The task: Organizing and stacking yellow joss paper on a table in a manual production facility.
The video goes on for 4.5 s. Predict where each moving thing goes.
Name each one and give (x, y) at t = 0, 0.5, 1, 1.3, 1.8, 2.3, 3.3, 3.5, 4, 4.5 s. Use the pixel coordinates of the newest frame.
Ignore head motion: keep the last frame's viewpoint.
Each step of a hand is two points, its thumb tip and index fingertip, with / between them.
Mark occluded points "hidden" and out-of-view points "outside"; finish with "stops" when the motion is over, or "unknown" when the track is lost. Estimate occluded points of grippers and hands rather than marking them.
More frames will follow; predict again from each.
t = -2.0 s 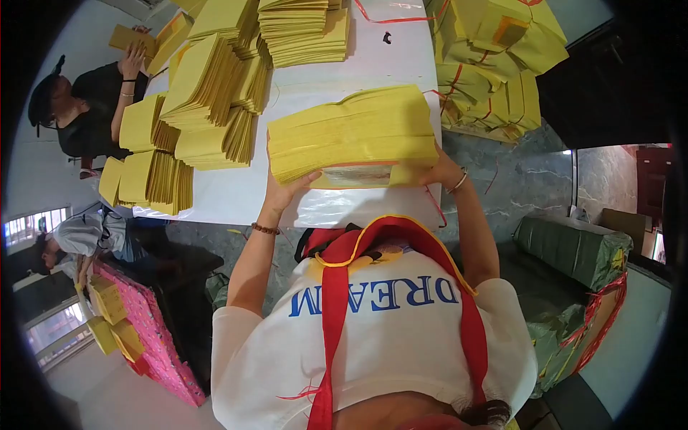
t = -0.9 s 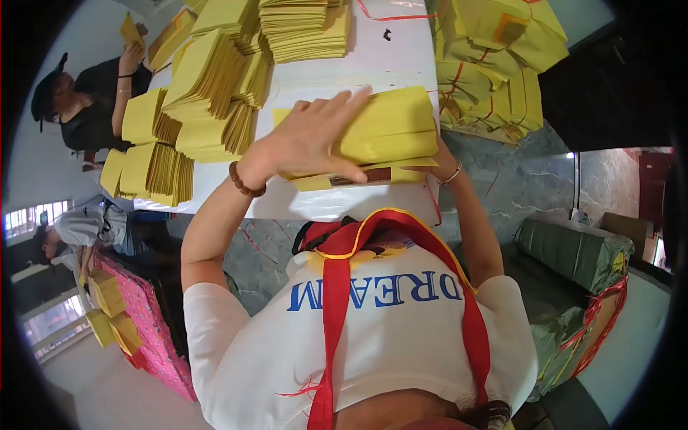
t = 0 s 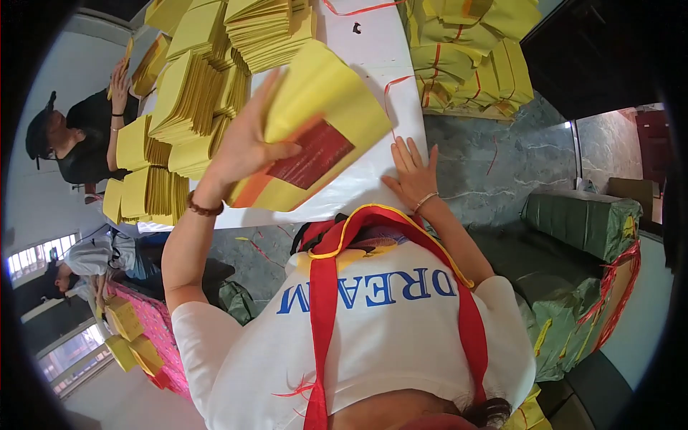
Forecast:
thick stack of yellow joss paper with silver foil: (312, 129) (338, 117) (344, 123) (354, 126) (354, 126) (360, 122) (360, 122) (366, 120) stops
left hand: (297, 145)/(281, 64) (293, 119)/(307, 116) (319, 118)/(323, 116) (328, 121)/(322, 110) (310, 118)/(318, 116) (312, 119)/(335, 116) (303, 124)/(309, 114) (310, 127)/(322, 119) (332, 126)/(331, 117) (326, 138)/(319, 116)
right hand: (385, 179)/(394, 147) (334, 184)/(331, 157) (332, 198)/(332, 169) (394, 205)/(372, 198) (402, 117)/(399, 106) (397, 119)/(394, 100) (409, 129)/(425, 93) (426, 113)/(432, 99) (409, 124)/(411, 100) (402, 156)/(395, 136)

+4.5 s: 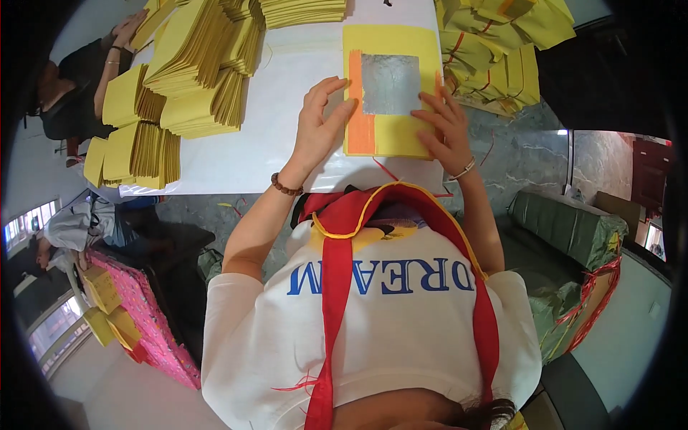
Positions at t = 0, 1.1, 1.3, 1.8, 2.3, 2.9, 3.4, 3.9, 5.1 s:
left hand: (349, 104)/(342, 80) (372, 150)/(377, 124) (372, 138)/(371, 127) (367, 122)/(363, 121) (362, 121)/(362, 122) (361, 118)/(360, 125) (361, 116)/(362, 122) (360, 119)/(365, 122) (364, 116)/(368, 118)
right hand: (421, 135)/(417, 115) (441, 113)/(420, 115) (451, 111)/(421, 117) (455, 108)/(420, 115) (456, 108)/(423, 100) (449, 112)/(424, 98) (426, 134)/(425, 101) (424, 152)/(427, 95) (429, 123)/(429, 95)

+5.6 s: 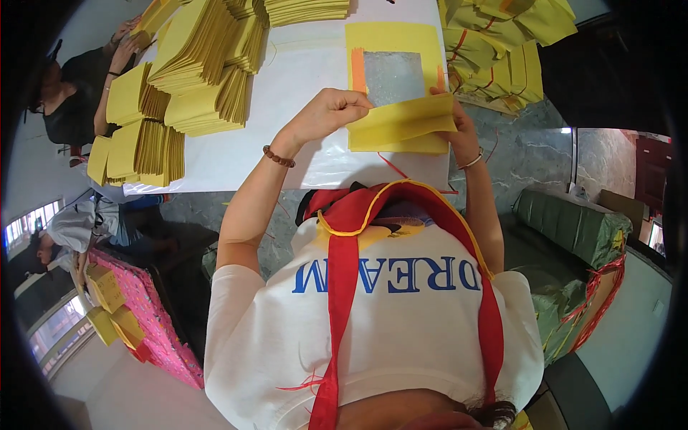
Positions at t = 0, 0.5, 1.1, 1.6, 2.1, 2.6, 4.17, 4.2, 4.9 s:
small bundle of yellow joss paper sheets: (394, 77) (396, 80) (395, 80) (398, 78) (406, 112) (398, 92) (396, 78) stops
left hand: (366, 112)/(372, 116) (370, 139)/(401, 129) (374, 151)/(385, 132) (370, 121)/(373, 96) (353, 128)/(374, 117) (356, 100)/(356, 102) (357, 103)/(353, 82) (357, 103)/(354, 83) (410, 117)/(408, 75)
right hand: (430, 128)/(429, 100) (432, 124)/(430, 103) (437, 118)/(430, 102) (432, 120)/(432, 96) (434, 125)/(430, 108) (427, 115)/(427, 100) (425, 108)/(429, 87) (425, 108)/(429, 88) (410, 146)/(423, 103)

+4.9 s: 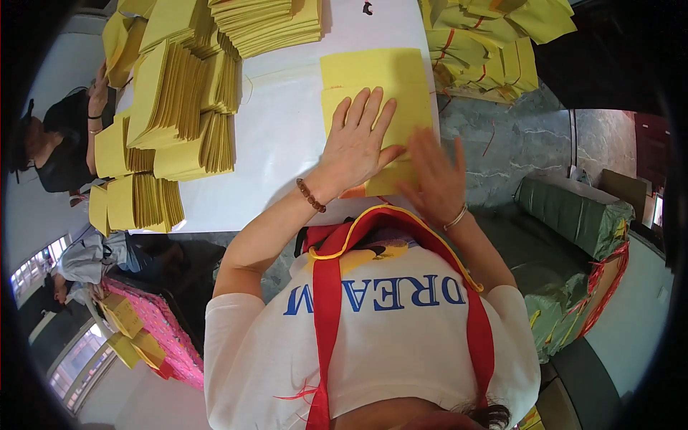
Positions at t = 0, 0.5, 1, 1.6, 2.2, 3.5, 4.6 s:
small bundle of yellow joss paper sheets: (378, 124) (377, 123) (353, 87) (275, 96) (281, 90) (274, 103) (274, 103)
small bundle of yellow joss paper sheets: hidden hidden hidden hidden hidden (377, 116) (387, 169)
left hand: (397, 149)/(391, 104) (391, 161)/(399, 130) (338, 118)/(354, 89) (293, 115)/(290, 93) (303, 109)/(295, 87) (360, 161)/(357, 160) (336, 182)/(357, 173)
right hand: (398, 181)/(409, 138) (401, 180)/(414, 137) (402, 182)/(400, 161) (403, 185)/(400, 163) (401, 185)/(400, 162) (443, 150)/(424, 135) (423, 173)/(418, 158)

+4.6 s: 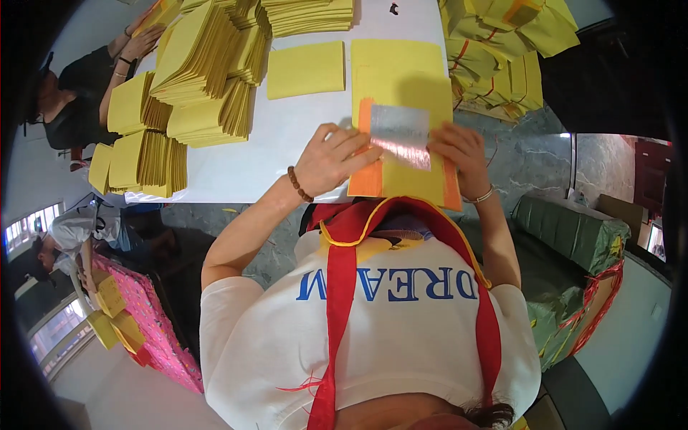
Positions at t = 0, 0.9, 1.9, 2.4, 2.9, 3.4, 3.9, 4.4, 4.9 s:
small bundle of yellow joss paper sheets: (403, 148) (400, 109) (400, 110) (401, 108) (305, 61) (305, 70) (301, 67) stops
left hand: (353, 156)/(375, 147) (366, 109)/(364, 114) (410, 140)/(416, 108) (403, 137)/(417, 107) (297, 74)/(309, 51) (306, 98)/(309, 71) (320, 85)/(325, 67) (379, 164)/(384, 141) (375, 129)/(370, 132)
right hand: (435, 158)/(432, 142) (429, 133)/(436, 106) (417, 155)/(430, 120) (434, 157)/(455, 127) (430, 157)/(419, 143) (430, 158)/(419, 146) (430, 156)/(417, 144) (435, 144)/(423, 132) (423, 159)/(432, 116)

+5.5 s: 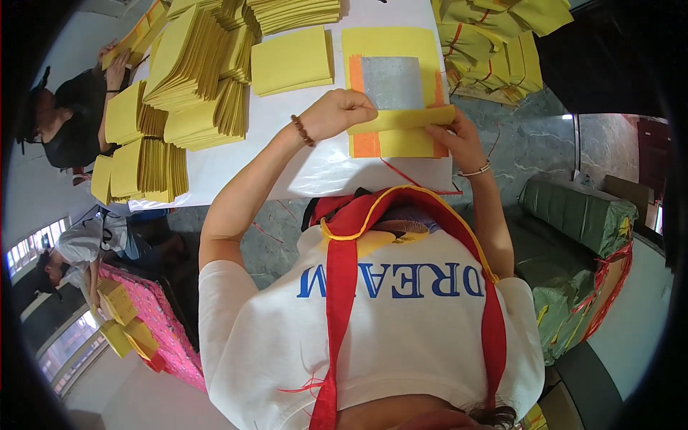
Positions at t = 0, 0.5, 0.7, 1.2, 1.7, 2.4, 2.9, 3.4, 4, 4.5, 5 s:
small bundle of yellow joss paper sheets: (393, 83) (398, 99) (400, 135) (398, 98) (396, 98) (394, 94) (394, 96) (357, 40) (295, 64) (290, 58) (290, 58)
left hand: (376, 116)/(371, 120) (345, 120)/(371, 104) (350, 149)/(367, 139) (362, 108)/(359, 105) (358, 111)/(345, 89) (409, 129)/(416, 97) (407, 141)/(411, 101) (325, 77)/(342, 39) (292, 91)/(303, 62) (371, 145)/(378, 118) (371, 130)/(369, 128)
right hand: (426, 132)/(429, 105) (436, 136)/(438, 110) (433, 155)/(427, 136) (429, 123)/(449, 89) (433, 118)/(439, 96) (432, 115)/(433, 97) (415, 151)/(420, 119) (423, 148)/(423, 131) (422, 155)/(412, 142) (427, 149)/(412, 137) (431, 144)/(427, 110)

